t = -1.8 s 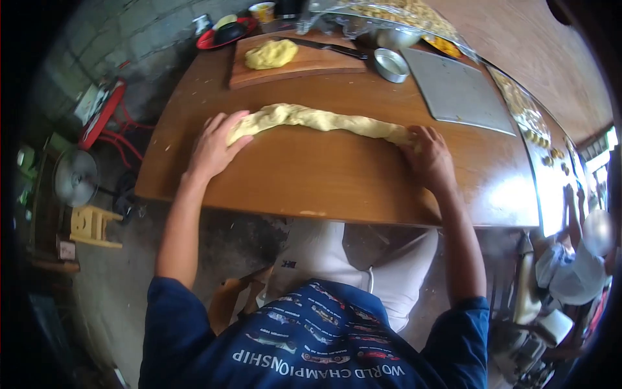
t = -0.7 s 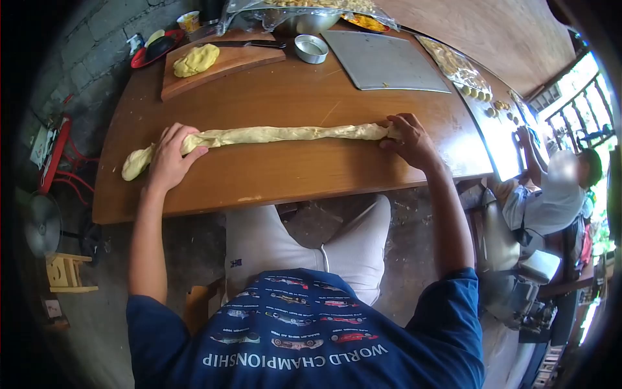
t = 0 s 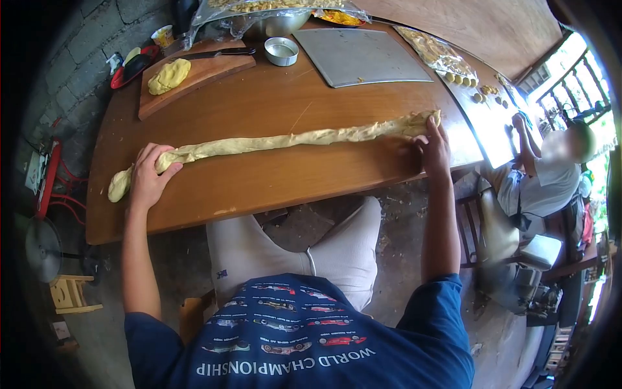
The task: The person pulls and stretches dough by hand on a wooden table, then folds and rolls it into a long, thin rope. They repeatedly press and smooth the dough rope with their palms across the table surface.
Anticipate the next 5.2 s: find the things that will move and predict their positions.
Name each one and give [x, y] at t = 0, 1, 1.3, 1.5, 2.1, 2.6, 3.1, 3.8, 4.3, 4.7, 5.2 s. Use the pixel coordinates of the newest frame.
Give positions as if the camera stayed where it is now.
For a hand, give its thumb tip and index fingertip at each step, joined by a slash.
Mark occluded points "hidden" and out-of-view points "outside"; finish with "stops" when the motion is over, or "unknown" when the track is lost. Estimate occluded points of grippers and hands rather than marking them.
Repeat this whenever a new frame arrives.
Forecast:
long yellow dough rope: [272, 143] [256, 143] [206, 151] [240, 150] [257, 169] [251, 173] [223, 150] [227, 148] [228, 148] [249, 133] [237, 130]
left hand: [179, 164]/[170, 151] [177, 163]/[171, 147] [304, 129]/[296, 84] [363, 137]/[363, 113] [304, 110]/[295, 125] [287, 112]/[286, 122] [307, 151]/[305, 128] [309, 149]/[308, 124] [315, 132]/[308, 126] [224, 147]/[220, 135] [176, 150]/[173, 127]
right hand: [428, 119]/[421, 117] [442, 54]/[440, 44] [378, 55]/[372, 41] [420, 60]/[416, 47] [317, 125]/[311, 110] [350, 114]/[344, 111] [326, 136]/[326, 119] [329, 141]/[333, 131] [319, 135]/[337, 130] [427, 69]/[426, 73] [368, 138]/[361, 124]

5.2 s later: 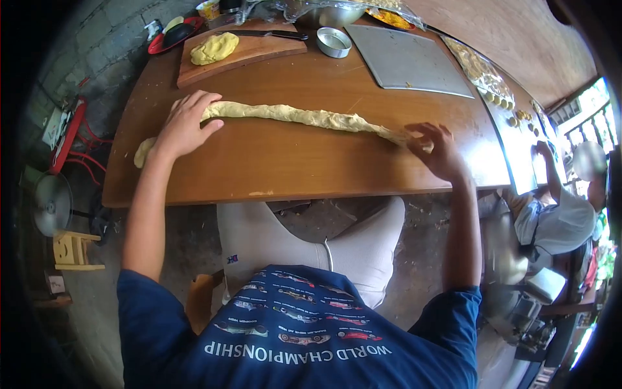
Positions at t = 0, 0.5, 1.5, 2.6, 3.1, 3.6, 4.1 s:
long yellow dough rope: [287, 114] [288, 106] [272, 101] [265, 103] [260, 106] [262, 109] [254, 110]
left hand: [216, 123]/[217, 100] [365, 110]/[357, 87] [383, 113]/[383, 98] [342, 122]/[345, 109] [339, 149]/[344, 119] [337, 131]/[329, 117] [316, 155]/[327, 138]
right hand: [414, 145]/[409, 130] [388, 102]/[404, 93] [412, 55]/[402, 59] [345, 123]/[351, 114] [355, 138]/[354, 121] [336, 103]/[339, 100] [333, 141]/[345, 115]

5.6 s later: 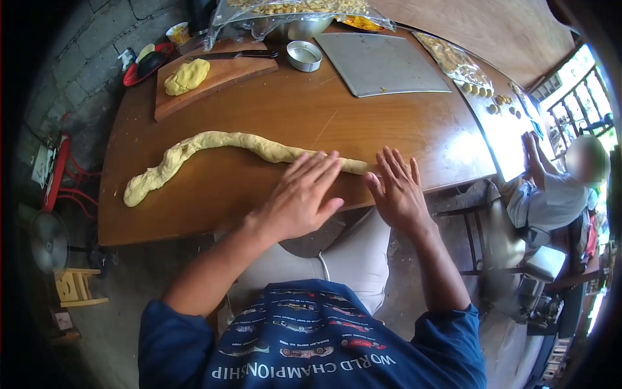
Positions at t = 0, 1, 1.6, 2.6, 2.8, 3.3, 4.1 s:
long yellow dough rope: [253, 143] [262, 127] [245, 133] [253, 130] [248, 130] stops
left hand: [333, 197]/[334, 156] [346, 118]/[338, 99] [311, 122]/[306, 122] [332, 121]/[320, 123] [322, 113]/[311, 119] [325, 120]/[319, 119] [318, 124]/[319, 121]
right hand: [370, 175]/[383, 151] [374, 112]/[379, 102] [342, 140]/[340, 134] [330, 137]/[334, 127] [335, 132]/[339, 124] [333, 142]/[333, 128] [330, 137]/[335, 126]

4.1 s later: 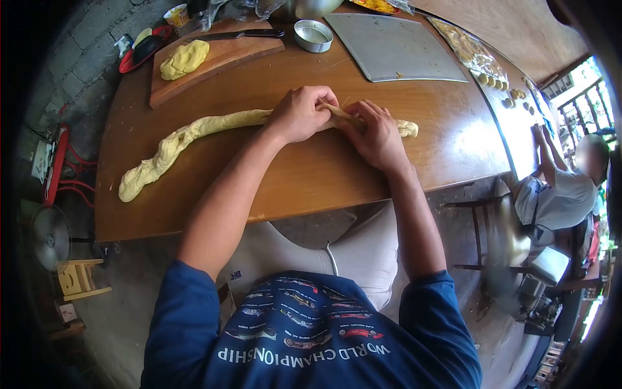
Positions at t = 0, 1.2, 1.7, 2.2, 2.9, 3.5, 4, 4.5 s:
long yellow dough rope: [251, 118] [257, 118] [261, 117] [253, 118] [243, 114] [259, 118] [268, 120] [284, 121]
left hand: [329, 111]/[330, 106] [331, 119]/[339, 113] [335, 120]/[331, 113] [326, 121]/[331, 108] [310, 124]/[310, 105] [326, 120]/[327, 113] [339, 137]/[341, 110] [283, 127]/[281, 115]
right hand: [343, 125]/[349, 114] [349, 123]/[350, 119] [343, 124]/[347, 116] [335, 122]/[341, 105] [400, 136]/[403, 121] [397, 133]/[404, 120] [397, 134]/[404, 122] [416, 132]/[417, 117]

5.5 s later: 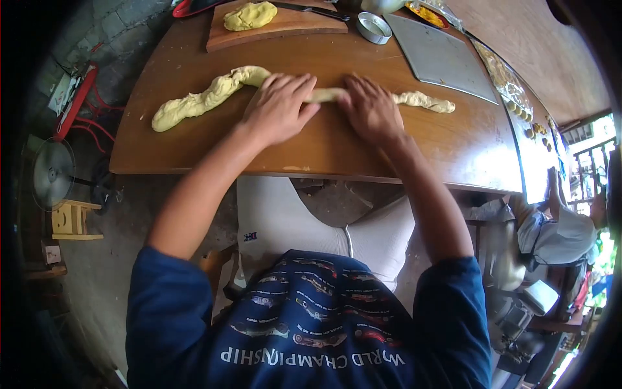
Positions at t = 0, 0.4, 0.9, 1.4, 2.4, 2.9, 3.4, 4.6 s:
long yellow dough rope: [316, 95] [269, 87] [261, 60] [275, 96] [291, 101] [314, 84] [331, 88] [340, 88]
left hand: [314, 105]/[312, 78] [322, 96]/[321, 68] [310, 51]/[301, 36] [315, 132]/[312, 94] [270, 120]/[281, 88] [243, 85]/[245, 71] [242, 81]/[241, 72] [435, 126]/[433, 112]
right hand: [341, 95]/[351, 79] [315, 83]/[337, 67] [335, 46]/[341, 47] [347, 132]/[361, 102] [380, 123]/[386, 105] [453, 137]/[457, 127] [473, 142]/[477, 131] [441, 129]/[444, 119]

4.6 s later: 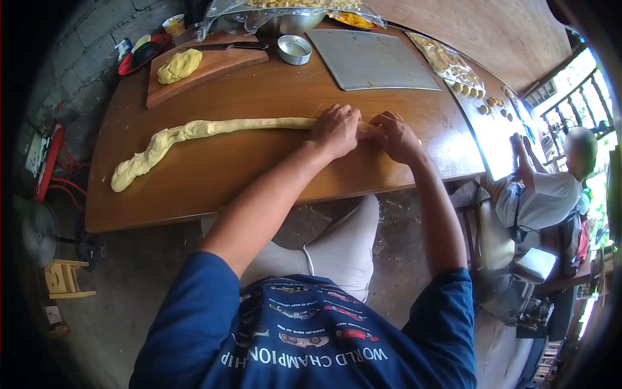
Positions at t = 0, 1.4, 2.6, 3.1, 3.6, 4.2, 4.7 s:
long yellow dough rope: [253, 124] [275, 130] [269, 119] [277, 123] [274, 123] [267, 124] [261, 124]
left hand: [363, 132]/[358, 119] [266, 123]/[270, 110] [274, 123]/[275, 110] [360, 127]/[358, 123] [355, 121]/[353, 123] [351, 118]/[350, 122] [357, 129]/[356, 125]
right hand: [371, 133]/[372, 123] [334, 132]/[353, 113] [373, 97]/[360, 93] [405, 144]/[408, 131] [408, 152]/[410, 138] [390, 143]/[392, 130] [378, 144]/[377, 127]

